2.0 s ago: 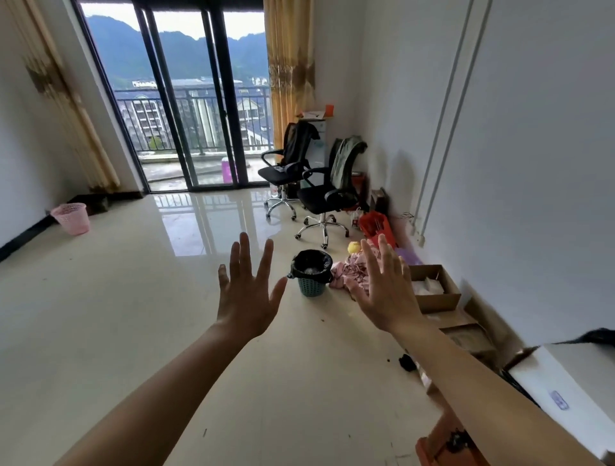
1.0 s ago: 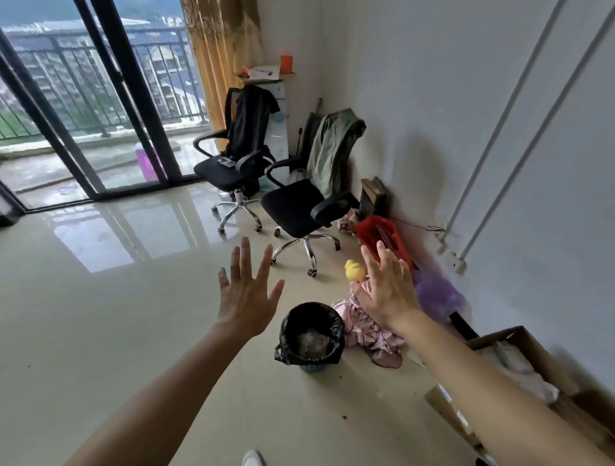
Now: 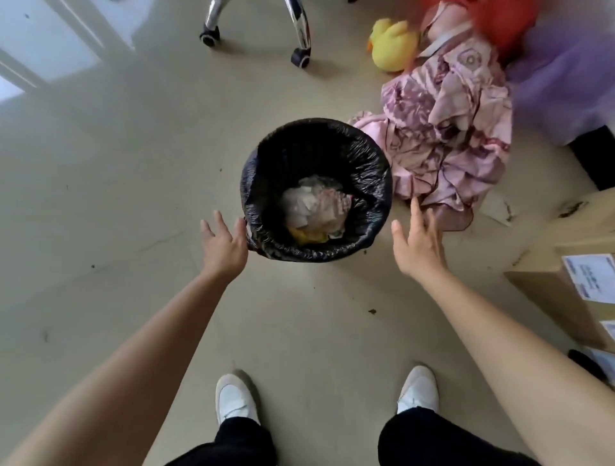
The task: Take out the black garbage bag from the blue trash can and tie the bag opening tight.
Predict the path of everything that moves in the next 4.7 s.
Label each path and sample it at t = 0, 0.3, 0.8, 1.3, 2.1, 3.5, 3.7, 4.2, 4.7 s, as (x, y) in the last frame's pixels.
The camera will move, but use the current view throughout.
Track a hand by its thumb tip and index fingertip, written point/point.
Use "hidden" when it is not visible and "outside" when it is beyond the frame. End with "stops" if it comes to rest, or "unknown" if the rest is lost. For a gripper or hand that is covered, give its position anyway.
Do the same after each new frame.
black garbage bag: (316, 190) (316, 190) (312, 200) (315, 188) (321, 203) (164, 53) (126, 141) (181, 249) (178, 254)
left hand: (242, 222)/(218, 212) (243, 211)/(249, 222) (220, 150)/(223, 159) (242, 130)/(230, 109) (277, 116)/(256, 90) outside outside (124, 196)/(140, 206) (137, 198)/(136, 216)
right hand: (395, 221)/(414, 197) (376, 211)/(382, 209) (387, 154)/(382, 163) (395, 113)/(393, 122) (385, 98)/(409, 60) unknown

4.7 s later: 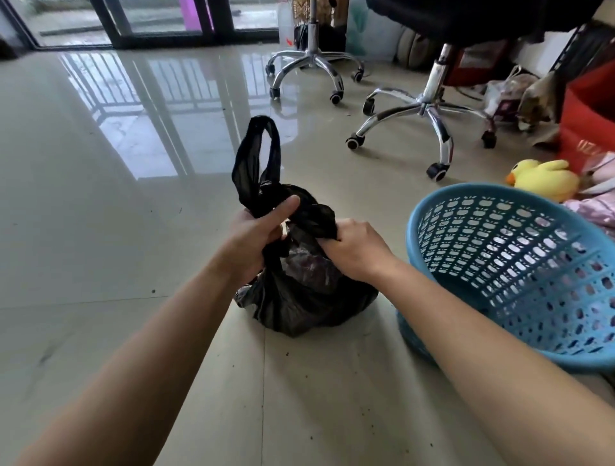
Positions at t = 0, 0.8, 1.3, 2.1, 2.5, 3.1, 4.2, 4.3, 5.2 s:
black garbage bag: (303, 279) (309, 293) (316, 294) (288, 306) (324, 296) (333, 304) (288, 305) (290, 305) (291, 297)
left hand: (291, 190)/(275, 213) (319, 243)/(317, 244) (314, 211)/(330, 236) (308, 214)/(319, 205) (294, 220)/(302, 206) (293, 234)/(283, 212) (230, 246)/(232, 272) (241, 250)/(236, 276) (238, 229)/(253, 242)
right hand: (315, 227)/(333, 250) (329, 245)/(334, 250) (337, 171)/(335, 171) (319, 248)/(305, 207) (335, 236)/(330, 239) (352, 190)/(322, 226) (331, 257)/(324, 268) (321, 273)/(326, 284) (319, 226)/(309, 246)

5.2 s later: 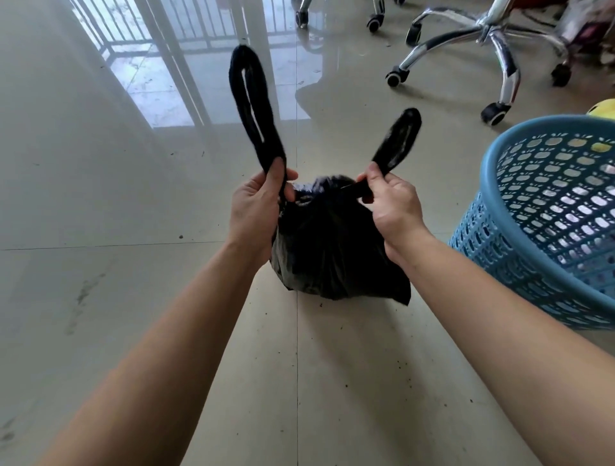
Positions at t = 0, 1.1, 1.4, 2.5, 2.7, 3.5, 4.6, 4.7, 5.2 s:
left hand: (277, 164)/(294, 180) (293, 172)/(297, 177) (295, 186)/(298, 187) (326, 178)/(326, 187) (309, 157)/(319, 162) (283, 158)/(301, 163) (311, 188)/(306, 186) (314, 187)/(306, 185) (310, 193)/(324, 175)
right hand: (369, 165)/(357, 188) (340, 194)/(338, 194) (334, 202)/(327, 195) (346, 127)/(346, 139) (364, 131)/(358, 145) (354, 205)/(357, 221) (341, 199)/(340, 196) (343, 198)/(342, 195) (341, 204)/(342, 201)

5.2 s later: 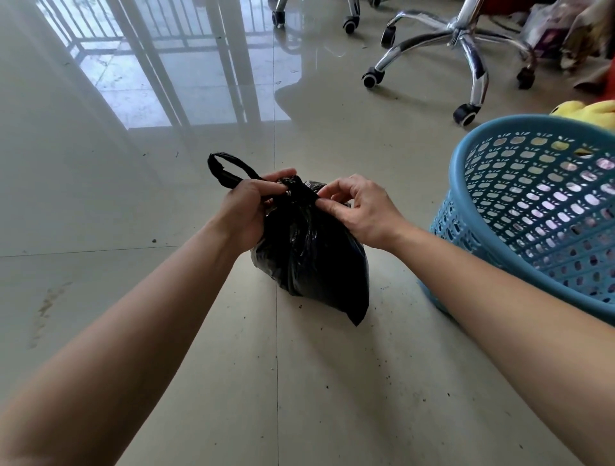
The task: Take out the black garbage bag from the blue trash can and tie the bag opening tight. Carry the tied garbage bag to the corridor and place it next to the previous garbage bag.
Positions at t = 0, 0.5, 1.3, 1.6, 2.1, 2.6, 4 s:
black garbage bag: (312, 250) (307, 257) (303, 263) (311, 258) (323, 250) (393, 199) hidden
left hand: (285, 192)/(299, 174) (283, 194)/(281, 182) (282, 201)/(275, 182) (270, 217)/(261, 198) (274, 197)/(267, 188) (271, 83)/(254, 67) unknown
right hand: (316, 204)/(317, 200) (318, 211)/(316, 209) (324, 203)/(326, 205) (352, 215)/(356, 217) (361, 194)/(364, 194) (421, 92)/(418, 103) unknown

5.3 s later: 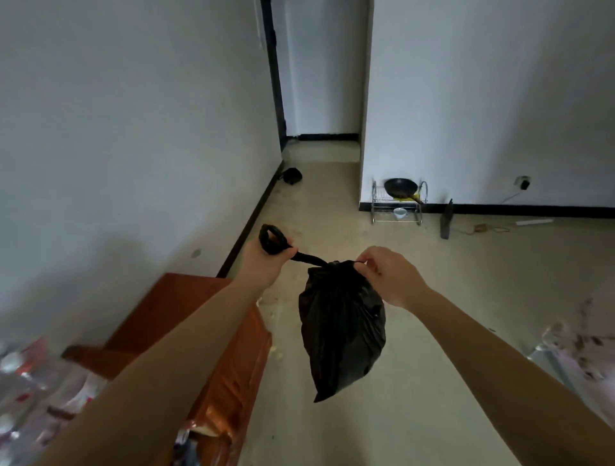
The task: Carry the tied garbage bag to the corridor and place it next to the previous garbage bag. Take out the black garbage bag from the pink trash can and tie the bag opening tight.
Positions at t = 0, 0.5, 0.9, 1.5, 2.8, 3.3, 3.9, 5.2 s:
black garbage bag: (341, 325) (315, 193) (298, 148) (299, 118) (287, 122) (281, 158) (280, 166) hidden
left hand: (292, 249)/(290, 247) (290, 159)/(289, 158) (283, 124)/(282, 124) (285, 104)/(284, 103) (279, 119)/(278, 119) (274, 156)/(274, 156) (276, 164)/(273, 164) (317, 64)/(319, 60)
right hand: (356, 263)/(357, 266) (326, 167)/(328, 170) (312, 128)/(314, 131) (304, 107)/(306, 110) (290, 122)/(291, 124) (286, 158)/(286, 160) (286, 166)/(287, 167) (328, 70)/(333, 67)

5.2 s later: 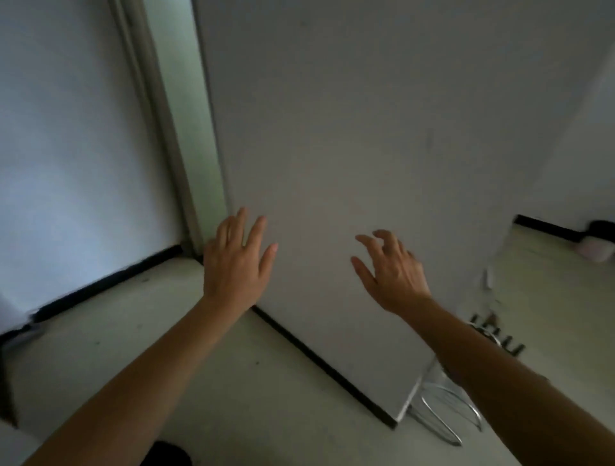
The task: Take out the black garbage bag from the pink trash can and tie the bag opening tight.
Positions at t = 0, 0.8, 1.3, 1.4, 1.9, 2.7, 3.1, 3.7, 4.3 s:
left hand: (273, 245)/(259, 222) outside outside outside outside outside outside outside outside
right hand: (355, 260)/(360, 239) outside outside outside outside outside outside outside outside

